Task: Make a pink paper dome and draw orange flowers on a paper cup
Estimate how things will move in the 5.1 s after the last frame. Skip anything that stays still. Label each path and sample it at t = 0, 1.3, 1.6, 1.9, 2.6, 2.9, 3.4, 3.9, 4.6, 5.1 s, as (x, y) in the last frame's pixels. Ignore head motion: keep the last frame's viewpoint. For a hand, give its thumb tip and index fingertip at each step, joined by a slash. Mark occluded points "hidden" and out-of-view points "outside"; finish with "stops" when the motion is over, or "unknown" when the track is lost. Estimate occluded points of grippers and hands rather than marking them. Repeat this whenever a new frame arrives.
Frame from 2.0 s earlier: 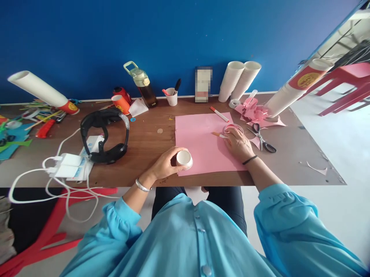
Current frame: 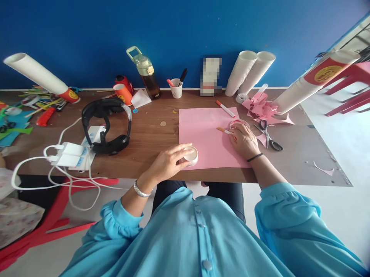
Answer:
white marker with orange tip: (227, 132) (227, 128) (224, 128) (220, 132) (214, 135) (228, 131) (233, 141) stops
orange marker cap: (220, 129) (221, 125) (218, 123) (214, 126) (178, 123) (172, 133) (170, 133) stops
left hand: (191, 162)/(195, 152) (190, 162)/(193, 153) (191, 160)/(193, 154) (191, 157)/(190, 157) (179, 126)/(181, 128) (169, 133)/(170, 131) (181, 150)/(188, 144) (192, 161)/(200, 152) (189, 160)/(198, 152) (189, 160)/(196, 155)
right hand: (231, 135)/(226, 132) (230, 133)/(227, 130) (225, 132)/(223, 128) (221, 134)/(219, 131) (219, 138)/(216, 135) (235, 138)/(236, 135) (238, 140)/(232, 138) (236, 142)/(232, 140) stops

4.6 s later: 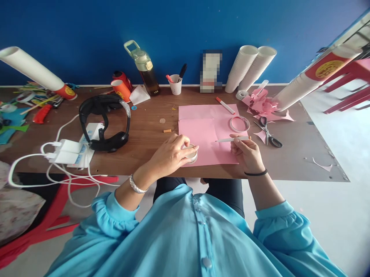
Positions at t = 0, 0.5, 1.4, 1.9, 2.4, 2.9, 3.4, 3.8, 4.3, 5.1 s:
white marker with orange tip: (232, 139) (231, 140) (201, 127) (182, 136) (183, 134) (193, 130) (201, 124) (202, 130) (204, 135) (199, 140)
left hand: (189, 157)/(198, 148) (189, 156)/(196, 152) (186, 172)/(193, 156) (186, 171)/(193, 156) (184, 172)/(193, 155) (184, 171)/(193, 155) (184, 172)/(193, 155) (186, 170)/(194, 154) (173, 168)/(178, 161) (177, 168)/(181, 162)
right hand: (235, 138)/(230, 137) (233, 139)/(230, 138) (201, 123)/(200, 127) (175, 135)/(183, 138) (177, 133)/(183, 136) (193, 126)/(193, 129) (200, 123)/(201, 123) (199, 140)/(202, 132) (194, 154)/(200, 141) (190, 158)/(194, 146)

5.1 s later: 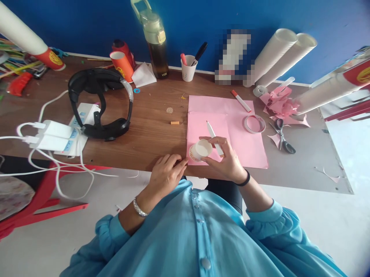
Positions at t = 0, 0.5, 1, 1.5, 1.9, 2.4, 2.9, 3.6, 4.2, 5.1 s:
white marker with orange tip: (214, 138) (213, 140) (212, 140) (212, 141) (212, 140) (213, 140) (216, 125) (193, 136) (193, 134) (222, 137)
left hand: (184, 165)/(188, 160) (183, 166)/(188, 159) (181, 163)/(186, 157) (195, 152)/(208, 141) (199, 155)/(208, 148) (206, 172)/(205, 154) stops
right hand: (201, 157)/(209, 144) (201, 158)/(207, 146) (203, 158)/(207, 145) (203, 159)/(205, 145) (202, 158)/(205, 144) (202, 160)/(205, 142) (215, 118)/(215, 126) (183, 133)/(193, 137) (185, 133)/(193, 136) (213, 136)/(214, 140)

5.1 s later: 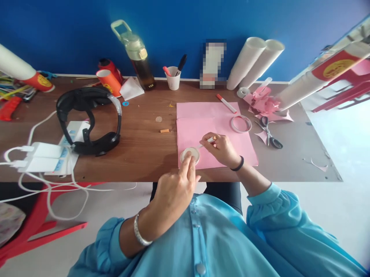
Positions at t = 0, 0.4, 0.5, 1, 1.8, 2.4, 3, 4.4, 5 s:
white marker with orange tip: (210, 141) (215, 160) (212, 167) (203, 176) (194, 176) (193, 175) (192, 180) (178, 184) (192, 182)
left hand: (194, 176)/(194, 158) (193, 174)/(192, 157) (191, 173)/(192, 156) (184, 173)/(192, 157) (187, 170)/(192, 158) (189, 168)/(191, 159) (183, 162)/(186, 165) (178, 163)/(181, 162) (178, 160)/(184, 164)
right hand: (201, 141)/(203, 144) (208, 158)/(207, 161) (207, 164)/(206, 166) (200, 176)/(200, 179) (191, 186)/(193, 194) (186, 190)/(190, 192) (188, 186)/(190, 185) (175, 180)/(176, 177) (189, 184)/(189, 183)

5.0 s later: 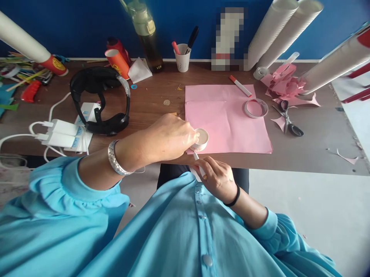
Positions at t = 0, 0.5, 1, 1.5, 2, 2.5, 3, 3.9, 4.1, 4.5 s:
short white paper cup: (201, 139) (201, 139) (202, 139) (202, 132) (215, 96) (217, 93) (217, 93) (217, 93) (217, 93) (214, 97)
white marker with orange tip: (199, 164) (206, 163) (245, 122) (210, 117) (224, 82) (237, 86) (226, 98) (217, 102) (240, 78) (243, 85)
orange marker cap: (173, 114) (173, 114) (173, 114) (173, 112) (173, 111) (206, 85) (204, 95) (201, 96) (232, 66) (237, 78)
left hand: (185, 139)/(191, 144) (186, 138)/(191, 144) (190, 140)/(192, 143) (174, 115)/(179, 117) (171, 112)/(171, 113) (204, 84)/(205, 86) (203, 95)/(204, 97) (205, 95)/(205, 93) (206, 100)/(198, 72) (214, 110)/(206, 77)
right hand: (196, 165)/(196, 165) (204, 165)/(203, 165) (225, 142)/(233, 121) (203, 140)/(202, 122) (213, 105)/(216, 88) (239, 92)/(236, 87) (225, 102)/(221, 101) (218, 107)/(211, 103) (240, 88)/(233, 80) (245, 91)/(240, 86)

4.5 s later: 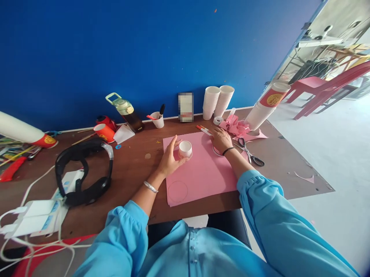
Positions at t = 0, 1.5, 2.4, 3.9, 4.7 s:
short white paper cup: (185, 150) (143, 152) stops
black-handled scissors: (249, 153) (243, 147) hidden (193, 153) (197, 184)
left hand: (188, 159)/(176, 136) (164, 189)/(163, 182) (168, 198)/(172, 195) (188, 162)/(188, 171) (165, 207)/(170, 201)
right hand: (211, 136)/(207, 132) (249, 159)/(245, 155) unknown

